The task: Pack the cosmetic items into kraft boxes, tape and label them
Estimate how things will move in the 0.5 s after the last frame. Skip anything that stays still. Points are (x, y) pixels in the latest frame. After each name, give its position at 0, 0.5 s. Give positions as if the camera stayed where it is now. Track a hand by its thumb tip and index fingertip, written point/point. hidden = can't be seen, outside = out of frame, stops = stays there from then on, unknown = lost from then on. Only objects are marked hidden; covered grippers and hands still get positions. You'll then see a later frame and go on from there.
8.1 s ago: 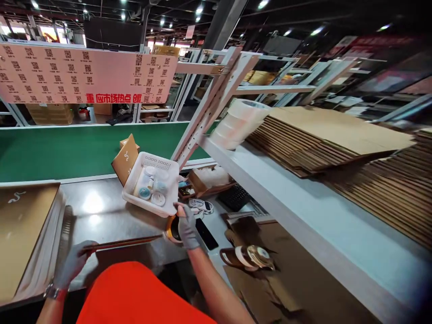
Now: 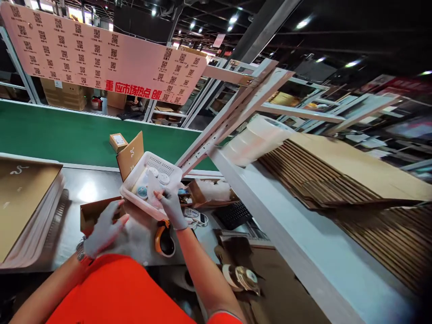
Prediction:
clear bubble wrap bag: (153, 187) (133, 207)
left hand: (127, 214)/(126, 202) (119, 203)/(119, 209)
right hand: (154, 191)/(159, 198) (146, 211)/(146, 214)

